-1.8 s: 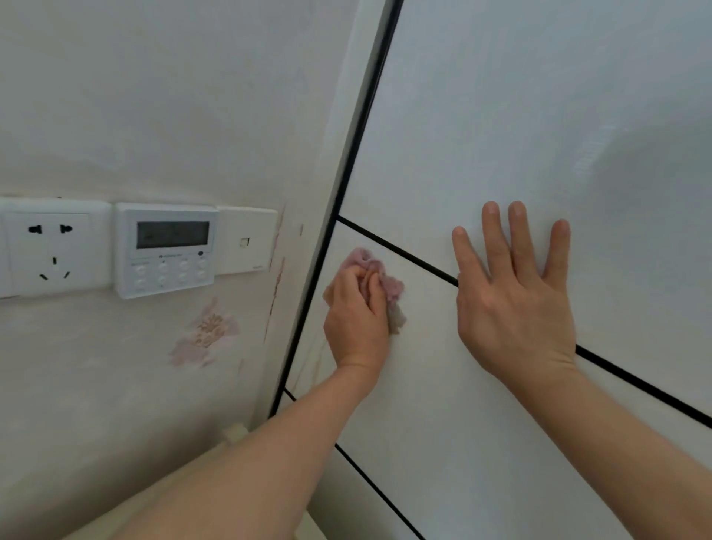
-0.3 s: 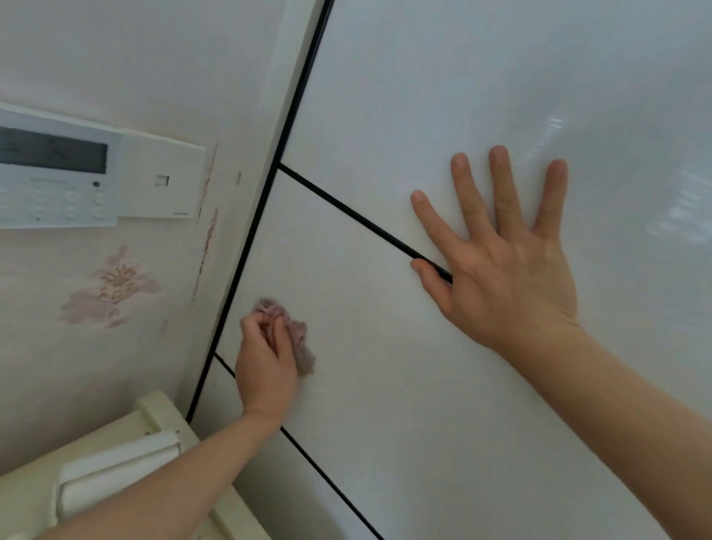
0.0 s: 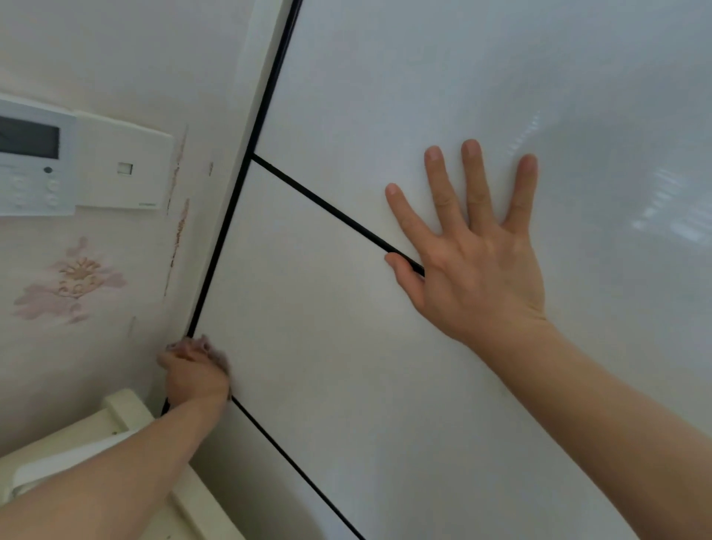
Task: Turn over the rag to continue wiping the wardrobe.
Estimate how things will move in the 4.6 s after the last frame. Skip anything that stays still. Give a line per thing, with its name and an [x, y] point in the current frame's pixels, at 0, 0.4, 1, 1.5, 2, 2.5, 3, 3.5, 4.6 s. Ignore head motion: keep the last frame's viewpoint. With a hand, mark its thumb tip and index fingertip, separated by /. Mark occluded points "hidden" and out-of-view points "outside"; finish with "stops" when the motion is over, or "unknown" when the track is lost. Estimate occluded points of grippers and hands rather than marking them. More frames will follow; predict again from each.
pink and grey rag: [200, 355] [280, 267] [320, 275] [382, 284] [366, 314] [427, 336] [521, 330] [476, 352] [310, 448]
left hand: [180, 348]/[196, 346] [268, 250]/[263, 262] [310, 263]/[308, 267] [389, 273]/[380, 281] [358, 300]/[355, 309] [424, 320]/[424, 320] [534, 327]/[533, 326] [483, 344]/[476, 345] [299, 431]/[291, 441]
right hand: [394, 246]/[400, 179] [396, 244]/[402, 179] [445, 261]/[439, 205] [460, 266]/[456, 209] [485, 266]/[468, 213] [626, 340]/[609, 279] [630, 334]/[650, 264] [638, 340]/[641, 264] [629, 329]/[638, 265]

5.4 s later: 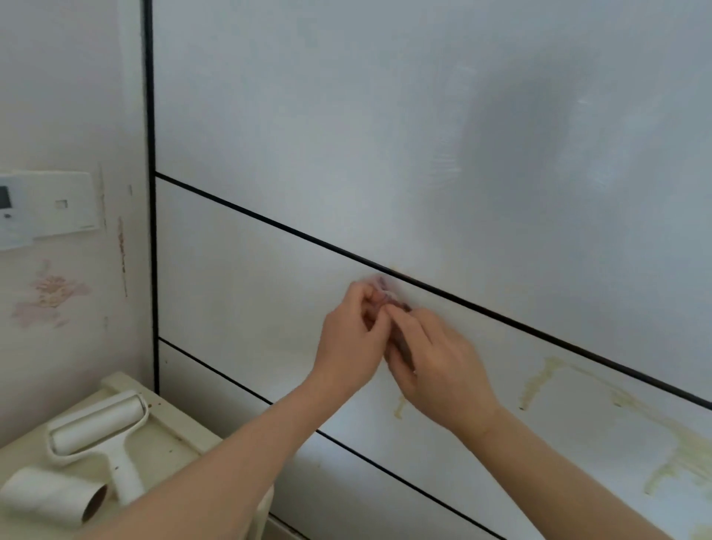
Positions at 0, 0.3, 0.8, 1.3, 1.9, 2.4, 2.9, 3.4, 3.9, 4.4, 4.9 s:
pink and grey rag: [384, 305] [430, 288] [397, 321] [387, 348] [472, 323] [452, 352] [454, 380] [447, 421] [458, 475] [489, 501] [538, 470]
left hand: [385, 306]/[386, 305] [372, 268]/[400, 250] [438, 225]/[462, 195] [430, 227]/[453, 185] [430, 227]/[453, 184] [428, 228]/[451, 183] [429, 229]/[456, 181] [624, 254]/[692, 229] [625, 282]/[676, 227] [623, 281]/[681, 229] [621, 277]/[684, 226]
right hand: [392, 334]/[392, 313] [460, 293]/[434, 281] [412, 315]/[408, 332] [377, 359]/[364, 355] [462, 335]/[450, 316] [458, 365]/[441, 349] [459, 397]/[443, 381] [457, 431]/[444, 428] [467, 492]/[463, 499] [496, 515]/[494, 525] [552, 487]/[540, 482]

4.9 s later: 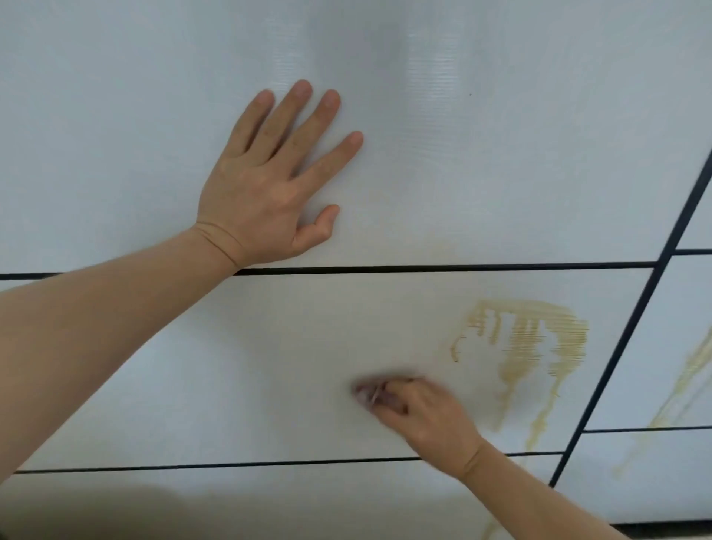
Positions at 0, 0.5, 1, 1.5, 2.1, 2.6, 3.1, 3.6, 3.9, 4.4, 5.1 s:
pink and grey rag: [378, 392] [433, 355] [478, 273] [569, 261] [564, 304] [605, 295] [607, 291] [591, 319] [574, 378] [606, 298] [508, 416]
left hand: [332, 186]/[347, 114] [331, 188]/[346, 117] [330, 188]/[348, 119] [529, 213]/[575, 186] [562, 227]/[600, 183] [549, 227]/[585, 181] [552, 226]/[591, 182] [558, 268]/[605, 221] [543, 274]/[580, 219] [536, 273]/[570, 218] [526, 254]/[563, 210]
right hand: [393, 400]/[382, 401] [428, 373]/[421, 378] [461, 298]/[456, 281] [545, 285]/[551, 260] [545, 323]/[540, 312] [579, 315]/[592, 307] [603, 303]/[606, 294] [596, 346]/[585, 334] [570, 396]/[571, 388] [597, 323]/[601, 315] [518, 427]/[516, 424]

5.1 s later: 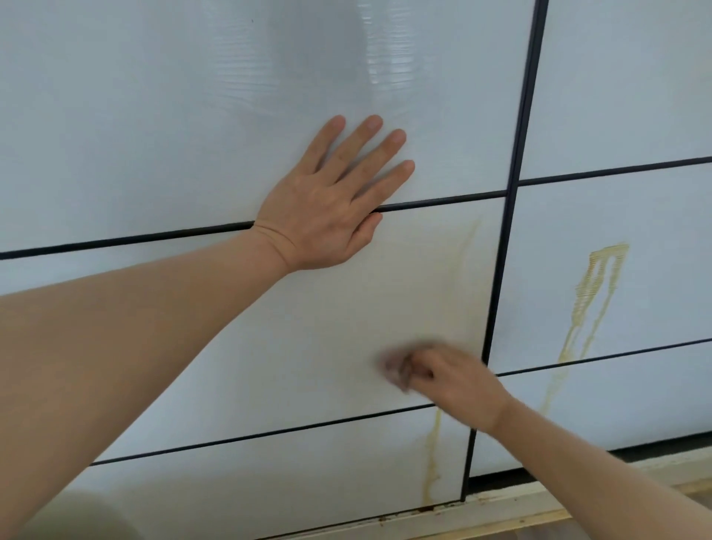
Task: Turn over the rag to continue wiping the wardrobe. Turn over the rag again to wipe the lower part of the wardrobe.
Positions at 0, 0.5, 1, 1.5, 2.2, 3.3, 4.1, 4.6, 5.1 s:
pink and grey rag: [404, 366] [459, 299] [465, 371] [459, 386] [459, 390] [384, 373] [341, 401] [394, 391] [413, 425]
left hand: [374, 196]/[399, 144] [375, 200]/[400, 147] [375, 205]/[398, 162] [430, 356]/[443, 351] [425, 330]/[433, 321] [439, 275]/[445, 293] [405, 347]/[428, 348] [385, 331]/[394, 343] [403, 334]/[363, 344]
right hand: [415, 377]/[408, 373] [458, 310]/[450, 303] [475, 385]/[475, 360] [473, 389]/[482, 368] [489, 381]/[455, 371] [464, 406]/[452, 426] [454, 391]/[448, 401] [480, 398]/[477, 376] [436, 409]/[460, 444]

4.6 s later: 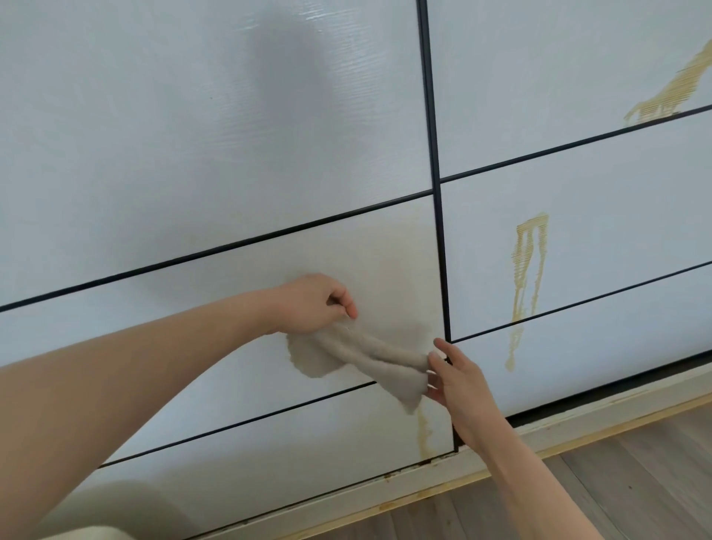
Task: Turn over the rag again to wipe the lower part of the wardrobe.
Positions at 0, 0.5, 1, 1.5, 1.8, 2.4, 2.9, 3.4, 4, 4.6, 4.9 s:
pink and grey rag: [362, 356] [374, 377] [446, 258] [408, 357] [392, 192] [344, 257] [431, 322] [432, 430] [433, 455] [407, 454] [401, 409]
left hand: [346, 310]/[354, 319] [361, 311]/[328, 322] [373, 233]/[386, 222] [355, 215]/[368, 171] [345, 199]/[358, 160] [342, 203]/[352, 167] [393, 333]/[413, 311] [398, 354]/[414, 330] [394, 349]/[412, 329] stops
right hand: [429, 353]/[430, 338] [392, 364]/[413, 387] [441, 261]/[444, 263] [426, 347]/[414, 357] [410, 210]/[396, 185] [367, 268]/[341, 249] [436, 314]/[420, 317] [428, 438]/[430, 424] [436, 455]/[439, 449] [411, 446]/[409, 439] [397, 408]/[405, 404]

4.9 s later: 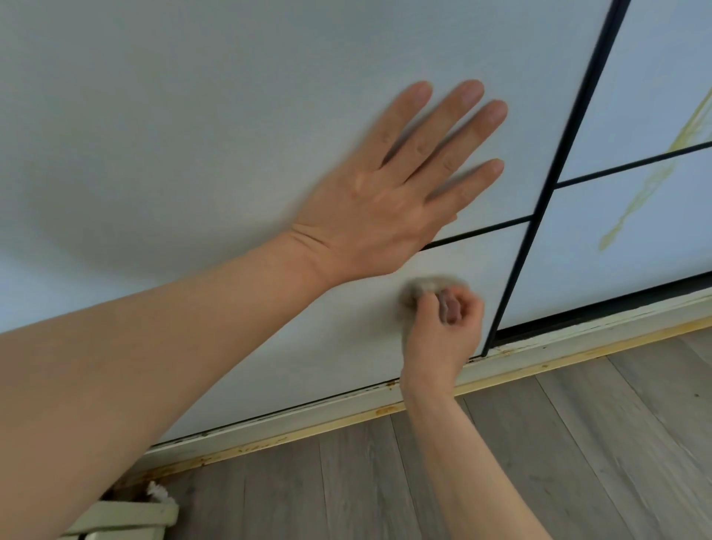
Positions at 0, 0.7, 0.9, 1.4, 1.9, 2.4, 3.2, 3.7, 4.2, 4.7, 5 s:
pink and grey rag: [429, 304] [382, 381] [377, 338] [383, 377] [361, 395] [327, 389] [277, 374] [258, 406] [165, 323] [177, 339] [229, 402]
left hand: [445, 178]/[494, 132] [269, 275]/[292, 236] [214, 300]/[230, 253] [198, 312]/[159, 310] [180, 326]/[145, 320] [149, 343]/[144, 322] [117, 364]/[128, 324] [220, 414]/[233, 423] [177, 325]/[168, 328] [175, 341]/[170, 348] [227, 401]/[223, 405]
right hand: [422, 302]/[436, 296] [384, 366]/[396, 362] [373, 325]/[382, 322] [384, 372]/[385, 369] [368, 381]/[363, 378] [332, 390]/[334, 373] [288, 365]/[288, 358] [274, 392]/[277, 397] [209, 295]/[158, 286] [235, 294]/[165, 274] [255, 299]/[182, 278]

